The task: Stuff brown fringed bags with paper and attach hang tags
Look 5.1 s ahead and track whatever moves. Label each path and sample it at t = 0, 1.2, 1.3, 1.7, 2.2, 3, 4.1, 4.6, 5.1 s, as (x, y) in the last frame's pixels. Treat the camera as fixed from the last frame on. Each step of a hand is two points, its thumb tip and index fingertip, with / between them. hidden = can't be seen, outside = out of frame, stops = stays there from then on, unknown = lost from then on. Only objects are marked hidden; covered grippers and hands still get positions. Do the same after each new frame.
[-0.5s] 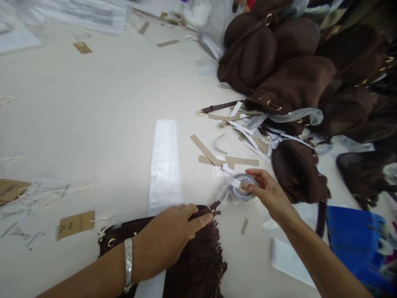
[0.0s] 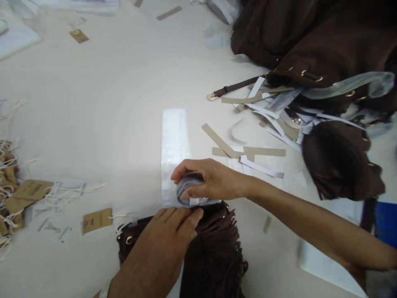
brown fringed bag: (185, 261) (183, 253) (186, 253) (184, 255) (181, 248) (178, 279) outside outside outside
left hand: (189, 234)/(205, 215) (185, 241)/(191, 238) (183, 239)/(191, 237) (185, 234)/(192, 230) (182, 229)/(189, 226) unknown
right hand: (186, 196)/(177, 182) (196, 226)/(185, 228) (200, 228)/(196, 236) (196, 221)/(195, 228) (202, 250)/(195, 230) (194, 253)/(185, 229) outside outside outside

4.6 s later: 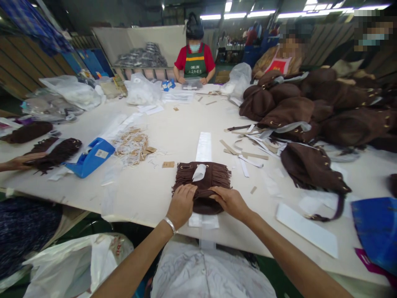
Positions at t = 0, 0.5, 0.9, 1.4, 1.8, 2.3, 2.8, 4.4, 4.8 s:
brown fringed bag: (202, 186) (202, 188) (201, 187) (212, 189) (212, 188) (212, 186) (207, 187) stops
white rectangular paper insert: (307, 230) (307, 230) (307, 230) (307, 230) (294, 221) (330, 221) (205, 228) hidden (215, 206)
left hand: (191, 198)/(199, 189) (176, 201)/(176, 193) (184, 200)/(185, 188) unknown
right hand: (214, 196)/(209, 192) (208, 200)/(203, 190) (205, 196)/(199, 194) (221, 203)/(218, 191) (311, 236)/(312, 221) (324, 220)/(321, 216) (211, 240)/(208, 230) unknown

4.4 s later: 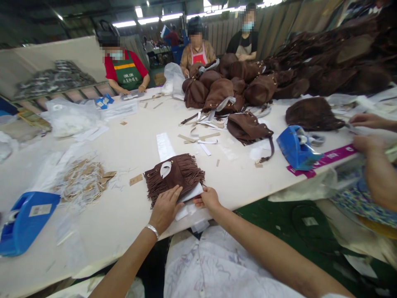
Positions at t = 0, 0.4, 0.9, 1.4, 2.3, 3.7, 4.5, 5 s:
brown fringed bag: (174, 179) (175, 179) (174, 176) (174, 178) (173, 178) (172, 173) (177, 171) (181, 170)
white rectangular paper insert: hidden (193, 193) (193, 192) (191, 197) (182, 200) (188, 190) (195, 191) (195, 191)
left hand: (182, 203)/(182, 190) (184, 199)/(184, 188) (183, 198)/(184, 187) (183, 202)/(186, 191) (168, 206)/(169, 191) (175, 198)/(177, 184) (185, 194)/(191, 180) (186, 194)/(196, 178)

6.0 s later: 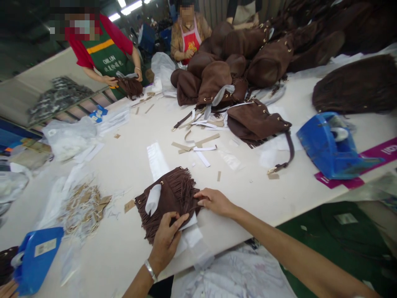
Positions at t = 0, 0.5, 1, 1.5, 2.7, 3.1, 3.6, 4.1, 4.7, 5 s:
brown fringed bag: (167, 203) (167, 204) (167, 205) (167, 205) (166, 208) (166, 207) (160, 210) (163, 209) (159, 208) (155, 210)
left hand: (177, 230)/(185, 215) (177, 232)/(186, 218) (177, 232)/(186, 220) (180, 233)/(182, 214) (186, 231)/(182, 213) (186, 230)/(182, 212) (185, 227)/(179, 210) (175, 234)/(181, 220) (181, 233)/(173, 213) (167, 244)/(162, 230)
right hand: (201, 203)/(196, 199) (202, 208)/(200, 207) (204, 209)/(195, 205) (201, 207)/(197, 213) (201, 213)/(197, 218) (201, 214)/(198, 219) (188, 226)/(179, 219) (189, 222)/(184, 222) (186, 224)/(177, 225) (180, 221)/(178, 219)

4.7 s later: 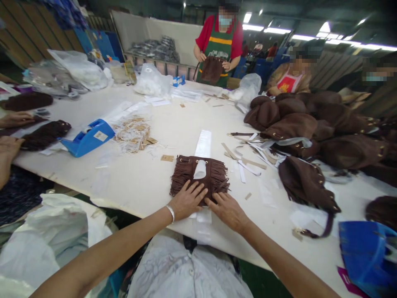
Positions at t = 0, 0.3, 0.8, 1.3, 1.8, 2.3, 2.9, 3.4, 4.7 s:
white rectangular paper insert: hidden hidden (196, 193) (199, 185) (199, 185) (203, 187) (201, 198) (204, 200) (204, 204)
left hand: (203, 208)/(208, 190) (196, 205)/(199, 194) (197, 201)/(195, 201) (194, 186)/(193, 190) (194, 188)/(192, 187) (194, 191)/(192, 190) (193, 190)/(194, 193) (194, 191)/(193, 192) (189, 201)/(188, 199)
right hand: (213, 206)/(206, 200) (212, 200)/(210, 197) (215, 196)/(212, 193) (217, 187)/(216, 185) (205, 181)/(200, 174) (208, 176)/(207, 174) (208, 181)/(204, 172) (214, 186)/(209, 180) (219, 214)/(213, 203)

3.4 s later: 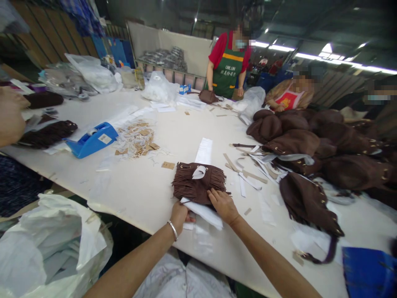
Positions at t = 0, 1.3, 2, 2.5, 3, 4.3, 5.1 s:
brown fringed bag: (198, 183) (205, 189) (209, 185) (212, 185) (211, 186) (209, 186) (208, 185)
white rectangular paper insert: (202, 213) (200, 216) (193, 209) (199, 212) (200, 212) (212, 216) (212, 216)
left hand: (193, 202)/(192, 203) (188, 213)/(186, 211) (181, 198)/(202, 197) (201, 210)/(215, 199) (198, 207)/(213, 204) (199, 210)/(205, 211) (198, 209)/(205, 211)
right hand: (214, 198)/(208, 191) (217, 229)/(211, 217) (209, 219)/(206, 210) (206, 219)/(205, 210) (210, 217)/(208, 211) (231, 210)/(228, 207) (221, 197)/(224, 204)

